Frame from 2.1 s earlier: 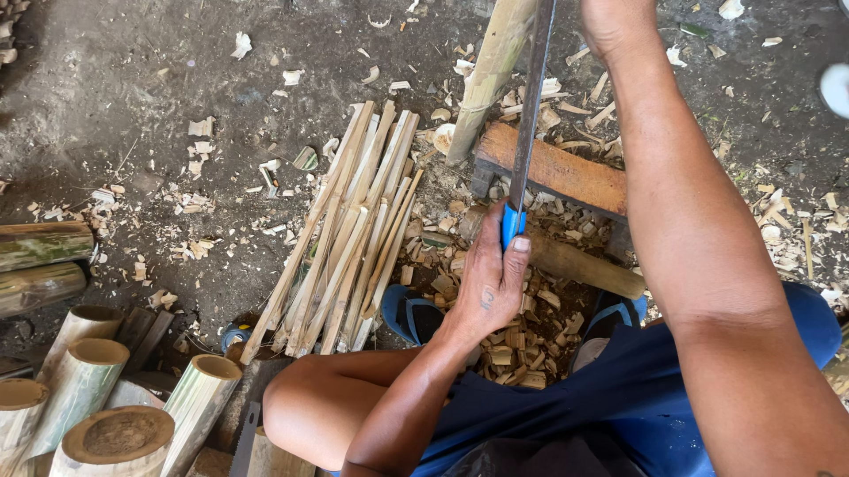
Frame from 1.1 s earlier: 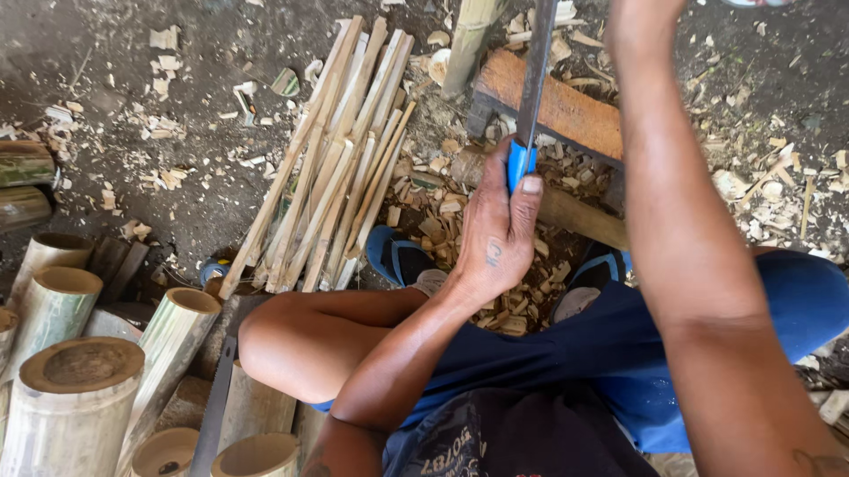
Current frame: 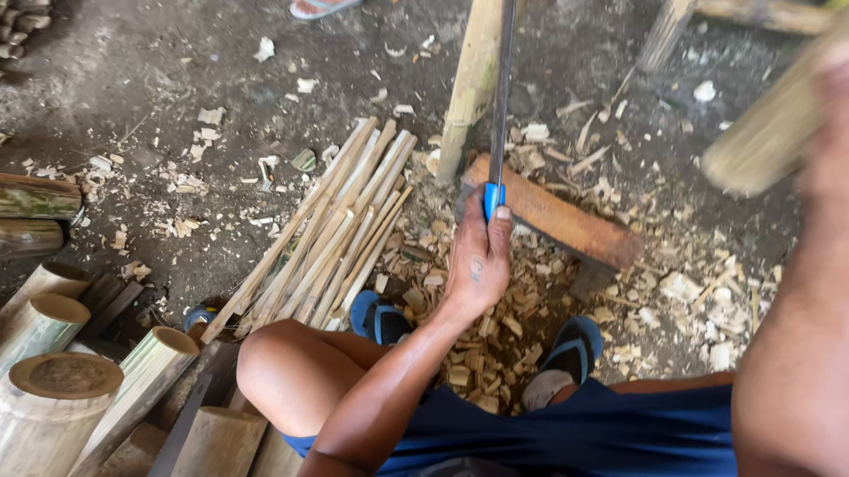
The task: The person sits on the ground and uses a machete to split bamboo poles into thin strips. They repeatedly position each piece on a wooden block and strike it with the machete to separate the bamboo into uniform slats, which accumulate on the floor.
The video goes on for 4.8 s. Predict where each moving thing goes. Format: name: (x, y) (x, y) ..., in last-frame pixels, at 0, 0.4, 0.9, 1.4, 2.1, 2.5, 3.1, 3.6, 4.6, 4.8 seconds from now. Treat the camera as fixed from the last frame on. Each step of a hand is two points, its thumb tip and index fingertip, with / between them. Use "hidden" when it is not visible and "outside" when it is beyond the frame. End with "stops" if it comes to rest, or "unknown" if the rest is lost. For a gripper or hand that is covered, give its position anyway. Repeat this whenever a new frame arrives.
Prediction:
machete with blue handle: (500, 119) (457, 152) (442, 136) (415, 133) (426, 169) (433, 220) (444, 205) stops
wooden club mallet: (789, 113) (514, 28) (550, 65) (665, 44) (601, 60) (497, 246) (533, 284) stops
wide bamboo section with green patch: (478, 66) (478, 66) (478, 66) (478, 66) (478, 66) (478, 66) (520, 83) (547, 87) (490, 110) (481, 93)
thin bamboo strip: hidden hidden hidden hidden (465, 93) (465, 93) (465, 93) (392, 164) (341, 194) (331, 229)
left hand: (504, 205)/(490, 180) (468, 209)/(451, 197) (436, 208)/(424, 197) (429, 203)/(417, 192) (437, 227)/(429, 221) (446, 256)/(430, 249) (467, 197)/(441, 167) (406, 150)/(403, 145) (371, 162)/(381, 119) (392, 175)/(392, 155)
right hand: (717, 143)/outside (585, 144)/(623, 35) (541, 178)/(571, 101) (565, 94)/outside (544, 117)/(607, 55) (530, 298)/(541, 260) (535, 58)/(574, 10) (585, 66)/(616, 32) (505, 152)/(528, 126) (507, 150)/(523, 112)

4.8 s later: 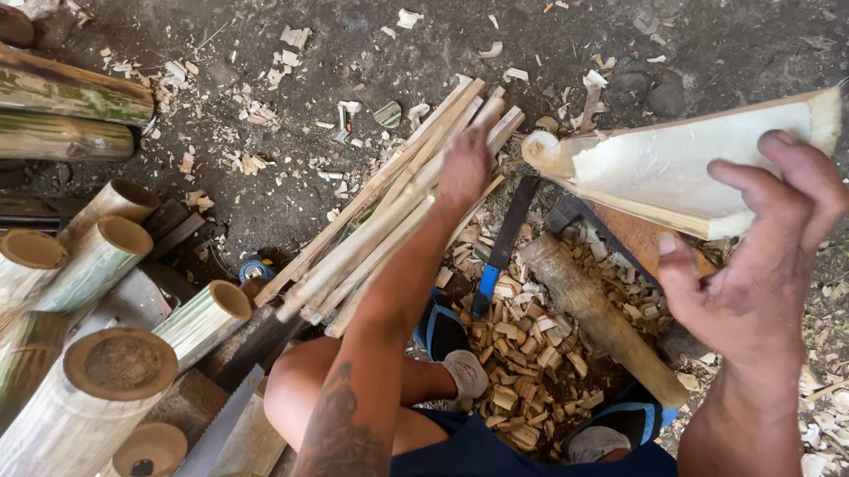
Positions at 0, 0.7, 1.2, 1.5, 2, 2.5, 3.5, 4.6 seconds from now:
machete with blue handle: (507, 241) (523, 252) (684, 245) (738, 257) (733, 242) (731, 215) (660, 218) (549, 198)
wooden club mallet: (597, 315) (597, 315) (597, 315) (597, 315) (597, 315) (597, 315) (760, 46) hidden
wide bamboo section with green patch: (690, 166) (722, 132) (753, 100) (734, 110) (734, 119) (681, 138) stops
thin bamboo strip: (391, 212) (385, 231) hidden hidden hidden hidden hidden hidden
left hand: (475, 158)/(481, 134) (521, 288)/(516, 278) (581, 319)/(571, 252) (614, 325)/(611, 261) (623, 325)/(618, 261) (621, 319)/(612, 251) (617, 316)/(611, 233) (524, 253)/(519, 224)

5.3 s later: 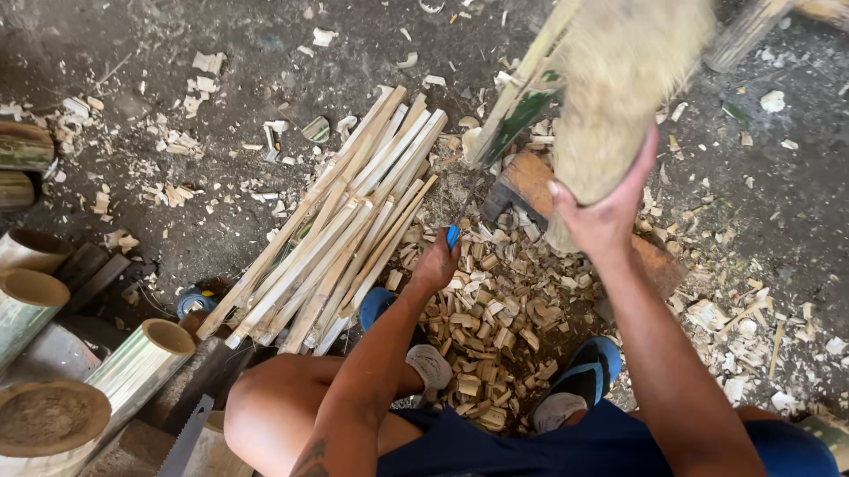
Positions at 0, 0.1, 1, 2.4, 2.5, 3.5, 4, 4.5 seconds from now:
machete with blue handle: (462, 215) (461, 218) (461, 257) (461, 257) (461, 257) (442, 202) (560, 142) (559, 144)
wooden club mallet: (613, 93) (566, 95) (548, 303) stops
wide bamboo section with green patch: (531, 99) (531, 99) (638, 154) (562, 156) (548, 146) (557, 85) (561, 54) (556, 58)
thin bamboo strip: (520, 77) (522, 85) (536, 167) (354, 191) (342, 184) (338, 212) hidden hidden
left hand: (457, 243)/(443, 227) (459, 245)/(447, 229) (533, 207)/(506, 160) (390, 148)/(414, 101) (381, 148)/(401, 101) (468, 246)/(467, 243) (536, 270)/(525, 225) (539, 266)/(527, 221)
right hand: (545, 192)/(630, 138) (531, 216)/(591, 171) (587, 182)/(641, 126) (564, 199)/(627, 166) (564, 194)/(626, 160) unknown

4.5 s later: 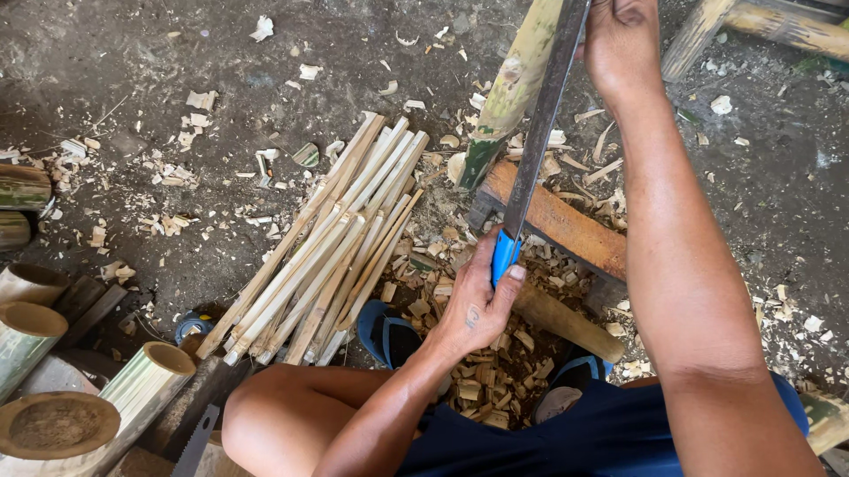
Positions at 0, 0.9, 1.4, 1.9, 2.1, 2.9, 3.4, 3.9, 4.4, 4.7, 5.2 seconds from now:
machete with blue handle: (533, 156) (512, 134) (509, 129) (468, 150) (458, 153) (446, 217) (446, 235) (457, 257) (447, 261) stops
wooden club mallet: (550, 314) (539, 254) outside (768, 117) (491, 39) (467, 172) (512, 240) (537, 300) stops
wide bamboo section with green patch: (517, 80) (496, 65) (496, 65) (496, 65) (496, 65) (496, 65) (496, 65) (541, 117) (554, 133) (536, 168) (521, 164)
thin bamboo strip with green streak: hidden hidden hidden hidden hidden (434, 46) (434, 46) (434, 46) (505, 135) (470, 183) (362, 183)
left hand: (520, 265)/(508, 226) (514, 247)/(507, 218) (511, 257)/(498, 222) (452, 218)/(445, 204) (443, 211)/(440, 205) (448, 253)/(438, 251) (446, 267)/(434, 259) (460, 274)/(441, 252) (515, 147)/(506, 123) (477, 191)/(470, 168) (354, 173)/(351, 156)
right hand: outside (559, 301)/(568, 268) (709, 118)/outside (656, 96)/outside (543, 176)/(553, 78) (500, 239)/(513, 175) (544, 305)/(563, 257) (525, 107)/(574, 41) (515, 131)/(554, 114) (532, 150)/(561, 149) (528, 163)/(550, 165)

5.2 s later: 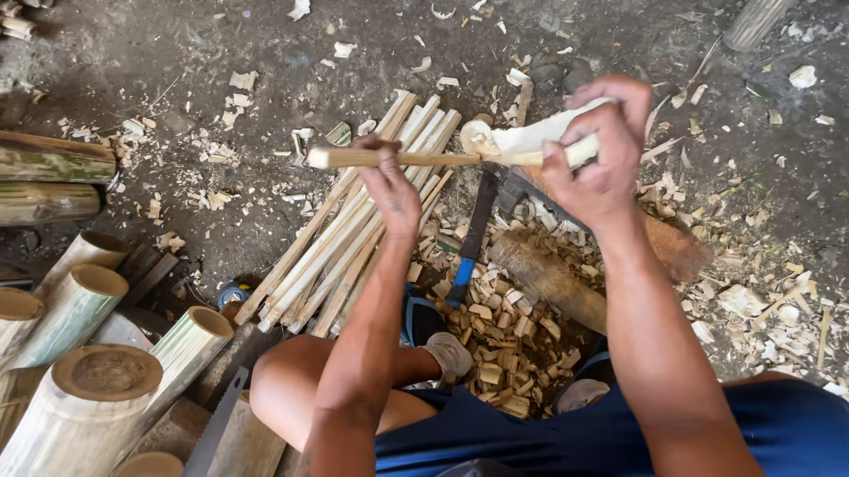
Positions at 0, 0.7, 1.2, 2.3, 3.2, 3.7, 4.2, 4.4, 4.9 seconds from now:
machete with blue handle: (475, 238) (475, 238) (475, 238) (521, 141) (573, 147) (574, 145) (577, 115) (572, 116) (512, 117)
wooden club mallet: (557, 285) (557, 285) (557, 285) (557, 285) (557, 285) (567, 270) (730, 91) outside (795, 37)
wide bamboo section with green patch: (547, 138) (526, 133) (524, 100) (583, 37) (583, 44) (565, 26) stops
thin bamboo strip with green streak: (391, 158) (382, 192) (369, 230) (379, 220) stops
left hand: (385, 148)/(383, 133) (426, 145)/(442, 94) (400, 208)/(409, 168) (512, 256)/(521, 219) (548, 254)/(548, 251) (547, 260)/(547, 247) (560, 225)/(558, 210) (554, 229)/(554, 210) (494, 185)/(483, 169)
right hand: (555, 138)/(579, 140) (558, 162)/(620, 119) (555, 138)/(593, 116) outside outside (563, 284)/(585, 241) (678, 189)/(742, 142) outside (703, 100)/outside

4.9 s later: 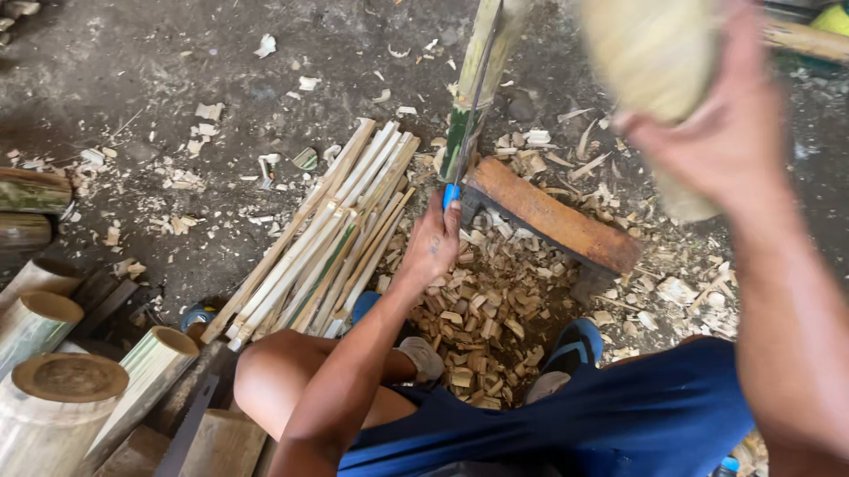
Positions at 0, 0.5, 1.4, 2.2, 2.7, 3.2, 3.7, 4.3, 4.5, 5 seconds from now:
machete with blue handle: (467, 139) (449, 180) (456, 189) (451, 237) (448, 245) stops
wooden club mallet: (657, 60) (491, 114) (585, 71) (523, 280) stops
wide bamboo section with green patch: (486, 66) (486, 66) (486, 66) (486, 66) (568, 78) (581, 138) (556, 135) (505, 151) (497, 133) (502, 74)
bamboo strip with round node end: hidden hidden hidden (501, 85) (507, 102) (361, 160) (401, 80) (330, 201) (347, 216) (354, 205)
left hand: (454, 200)/(444, 187) (446, 204)/(434, 198) (450, 218)/(444, 218) (454, 271)/(439, 268) (505, 121)/(485, 93) (351, 154)/(346, 150) (418, 121)/(393, 89) (364, 177)/(386, 133) (403, 181)/(399, 153) (470, 306)/(445, 294)
right hand: (615, 119)/outside (509, 202)/(547, 130) (558, 123)/(630, 41) (544, 169)/(588, 133) (531, 105)/(579, 78) (598, 137)/(610, 125) (562, 136)/(586, 119) (506, 198)/(532, 166) (499, 184)/(526, 157) (520, 102)/(530, 82)

